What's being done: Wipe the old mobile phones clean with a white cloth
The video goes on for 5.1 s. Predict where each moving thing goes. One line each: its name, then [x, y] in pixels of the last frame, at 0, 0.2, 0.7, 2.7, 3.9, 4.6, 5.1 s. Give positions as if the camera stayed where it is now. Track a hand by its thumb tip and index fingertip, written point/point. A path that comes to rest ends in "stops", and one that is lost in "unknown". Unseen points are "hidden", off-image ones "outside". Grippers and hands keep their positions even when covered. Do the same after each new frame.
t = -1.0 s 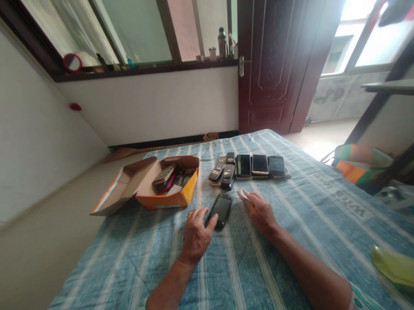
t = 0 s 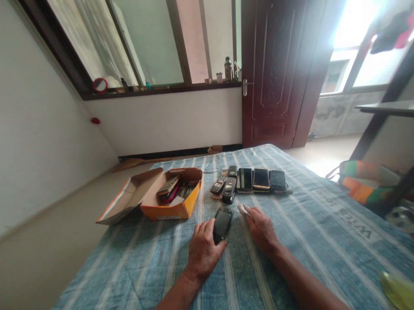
black touchscreen phone: [222, 225] [221, 224] [234, 217] [244, 177] stops
white cloth: [243, 210] [243, 210] [256, 201] [256, 205] [254, 209] [252, 207] [250, 208]
left hand: [221, 239]/[216, 221] [220, 238]/[215, 220] [231, 231]/[229, 216] [226, 226]/[229, 227] [215, 233]/[217, 230] stops
right hand: [247, 214]/[240, 213] [247, 213]/[240, 211] [258, 199]/[253, 205] [257, 200]/[253, 204] [255, 207]/[254, 210] [254, 207]/[250, 211] [253, 211]/[246, 209]

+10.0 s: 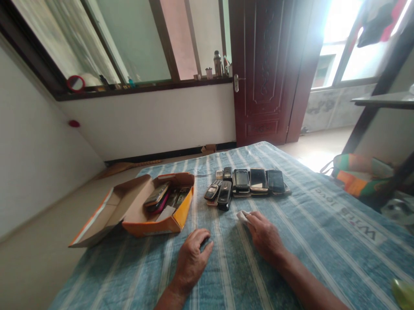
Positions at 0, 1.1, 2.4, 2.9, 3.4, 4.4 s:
left hand: [209, 242]/[212, 240] [212, 250]/[214, 249] [161, 201]/[157, 201] [162, 198]/[157, 201] [163, 199]/[157, 200] [163, 193]/[158, 195]
right hand: [249, 221]/[240, 218] [249, 227]/[243, 224] stops

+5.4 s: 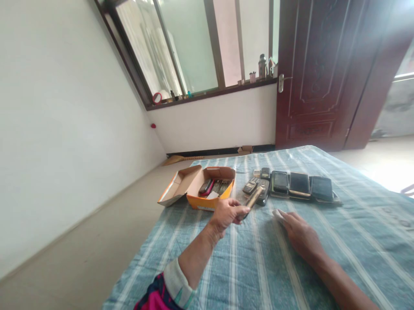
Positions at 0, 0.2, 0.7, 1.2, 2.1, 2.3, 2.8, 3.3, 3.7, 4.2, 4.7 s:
white cloth: [278, 214] [278, 214] [282, 212] [282, 210] [252, 224] [247, 222] [262, 217] [275, 212] [274, 214] [262, 225] [265, 226]
gold and black keypad phone: [254, 198] [256, 209] [262, 221] [265, 222] [264, 221] [263, 220] [257, 225] [262, 225] stops
left hand: [250, 209]/[243, 208] [255, 222]/[247, 218] [258, 235]/[253, 224] [258, 237]/[255, 221] [260, 241]/[246, 207] [256, 238]/[243, 206] [259, 241]/[243, 207] [259, 243]/[246, 208] [259, 243]/[249, 210] [260, 244]/[251, 213] [260, 243]/[253, 216]
right hand: [284, 220]/[276, 213] [284, 220]/[276, 214] [286, 216]/[278, 211] [287, 215]/[279, 209] [258, 236]/[249, 232] [250, 235]/[244, 234] [265, 215]/[261, 217] [282, 217]/[277, 215] [280, 222]/[276, 218] [266, 233]/[264, 234] [269, 235]/[265, 236]

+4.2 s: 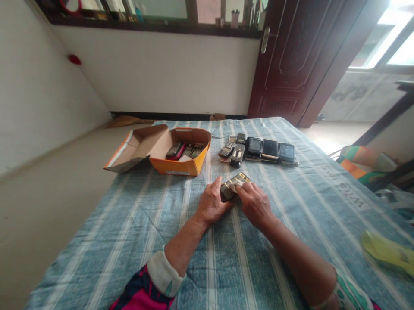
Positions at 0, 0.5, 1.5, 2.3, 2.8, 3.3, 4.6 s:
white cloth: [235, 187] [237, 188] [253, 177] [250, 176] [247, 178] [245, 170] [245, 170]
gold and black keypad phone: [234, 186] [234, 186] [226, 182] [226, 184] [228, 184] stops
left hand: [231, 202]/[224, 177] [231, 202]/[226, 179] [214, 177]/[218, 182] [221, 185]/[221, 190] [224, 190]/[223, 188] [226, 193]/[225, 189] [226, 193]/[224, 191]
right hand: [238, 193]/[235, 194] [241, 194]/[236, 195] [256, 175]/[250, 176] [252, 176]/[247, 178] [250, 178]/[244, 177] [253, 175]/[243, 171] [249, 174]/[242, 168]

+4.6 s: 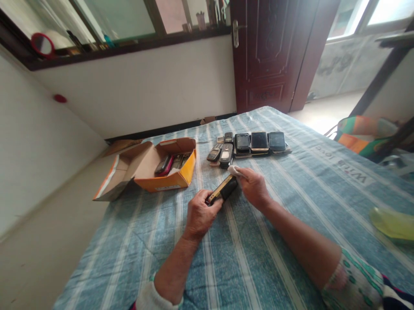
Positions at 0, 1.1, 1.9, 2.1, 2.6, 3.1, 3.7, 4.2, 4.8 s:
white cloth: [234, 171] [239, 166] [228, 169] [228, 174] [217, 179] [220, 186] [224, 177] [221, 176] [212, 191]
gold and black keypad phone: [223, 189] [228, 180] [220, 186] [216, 189] [210, 192] [209, 192] [215, 187] [215, 187] [206, 204]
left hand: [219, 200]/[217, 198] [229, 174]/[228, 175] [219, 185]/[217, 185] [213, 190]/[212, 188] [209, 192]/[208, 191] [209, 189]/[207, 188] [216, 181]/[216, 180] [216, 187]/[216, 180] [205, 206]/[204, 203]
right hand: [239, 175]/[231, 170] [241, 168]/[235, 167] [237, 177]/[226, 175] [234, 178]/[225, 175] [226, 189]/[216, 186] [223, 190]/[218, 192] [229, 183]/[221, 179] [231, 187]/[218, 182] [218, 202]/[210, 200]

